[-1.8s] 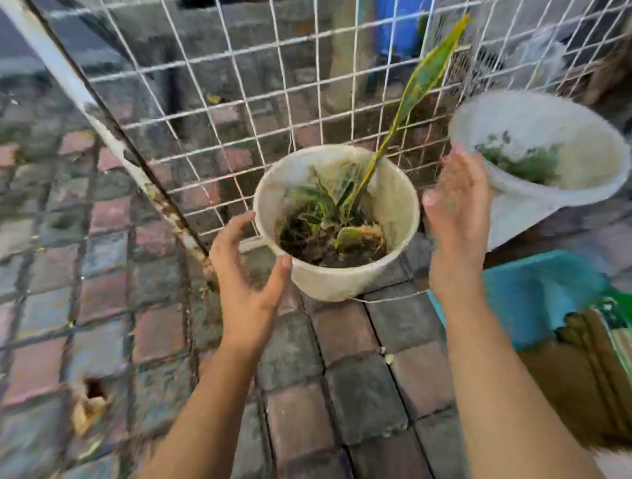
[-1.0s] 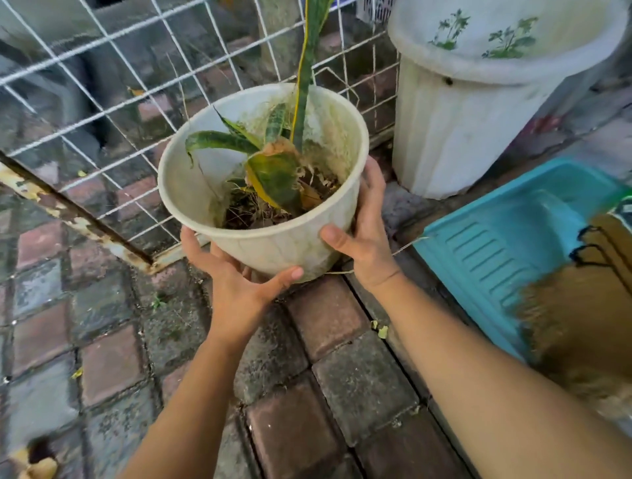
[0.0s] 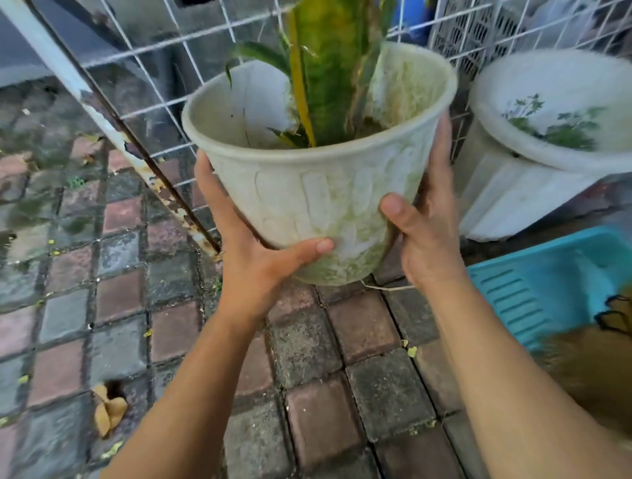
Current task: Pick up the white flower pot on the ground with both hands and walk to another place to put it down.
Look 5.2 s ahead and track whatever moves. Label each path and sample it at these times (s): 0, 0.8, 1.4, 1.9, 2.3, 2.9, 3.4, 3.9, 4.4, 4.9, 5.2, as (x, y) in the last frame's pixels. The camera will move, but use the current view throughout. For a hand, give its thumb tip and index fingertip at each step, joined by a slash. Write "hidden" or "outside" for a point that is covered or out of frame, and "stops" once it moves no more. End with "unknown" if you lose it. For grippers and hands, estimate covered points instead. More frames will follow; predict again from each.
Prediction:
white pot with snake plant: (322, 160) hidden hidden hidden hidden hidden hidden hidden hidden hidden outside

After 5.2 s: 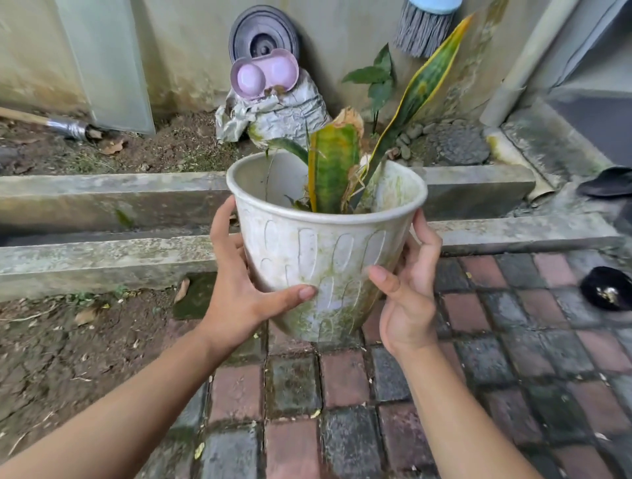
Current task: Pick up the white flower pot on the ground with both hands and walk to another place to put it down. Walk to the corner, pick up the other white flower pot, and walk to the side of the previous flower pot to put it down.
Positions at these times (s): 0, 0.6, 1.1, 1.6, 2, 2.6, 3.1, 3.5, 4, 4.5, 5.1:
white pot with snake plant: (325, 242) (387, 268) (418, 287) (401, 274) (412, 271) (418, 271) (427, 271) (430, 269) (432, 263) hidden hidden
left hand: (311, 294)/(245, 200) (363, 302)/(315, 223) (389, 323)/(355, 257) (376, 323)/(334, 262) (385, 321)/(358, 272) (389, 277)/(378, 250) (408, 289)/(388, 270) (417, 288)/(397, 274) (408, 290)/(390, 271) unknown
right hand: (370, 267)/(401, 212) (430, 258)/(431, 241) (441, 287)/(446, 277) (429, 285)/(444, 271) (448, 275)/(455, 261) (458, 263)/(459, 246) (471, 271)/(477, 246) (473, 266)/(474, 246) (473, 265)/(475, 238) unknown

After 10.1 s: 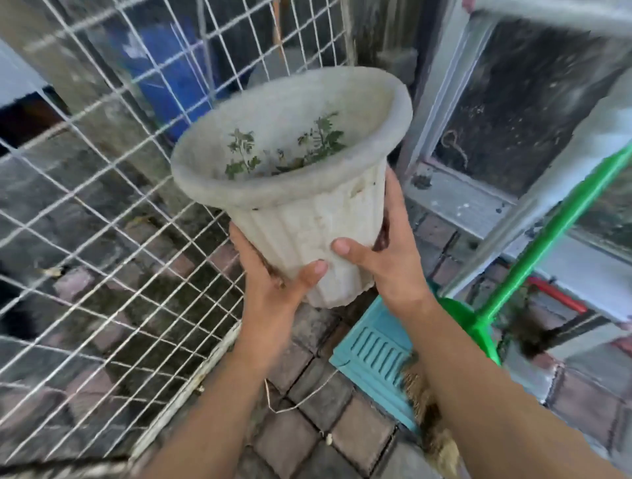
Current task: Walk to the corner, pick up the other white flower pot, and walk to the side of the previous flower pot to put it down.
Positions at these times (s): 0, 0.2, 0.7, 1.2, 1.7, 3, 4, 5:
tall ribbed white pot with small green seedlings: (301, 186) outside hidden hidden hidden hidden hidden hidden
left hand: (326, 260)/(249, 200) (242, 34)/outside unknown
right hand: (324, 231)/(370, 164) outside unknown

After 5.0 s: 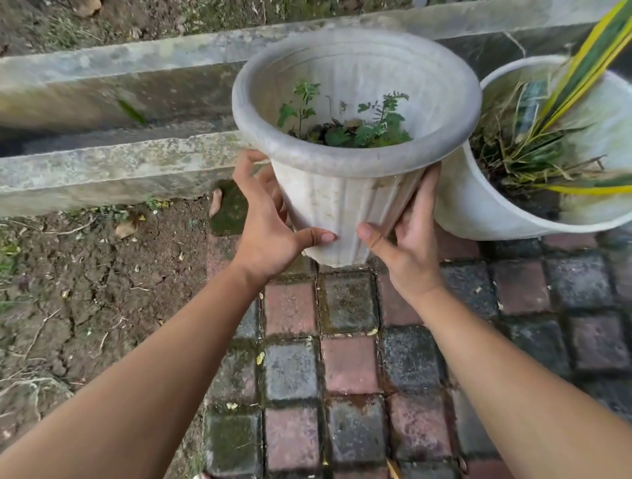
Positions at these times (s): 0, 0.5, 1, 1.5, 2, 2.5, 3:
tall ribbed white pot with small green seedlings: (354, 146) (344, 161) (359, 184) (364, 174) (353, 172) (377, 144) (388, 123)
left hand: (331, 232)/(268, 163) (332, 265)/(318, 243) (248, 221)/(250, 186) (280, 220)/(258, 125) (289, 237)/(249, 149) (314, 187)/(273, 98) (337, 190)/(270, 115)
right hand: (359, 215)/(427, 156) (362, 250)/(411, 204) (445, 235)/(451, 193) (422, 230)/(476, 174) (431, 200)/(464, 128) (455, 172)/(487, 110) (471, 161)/(497, 113)

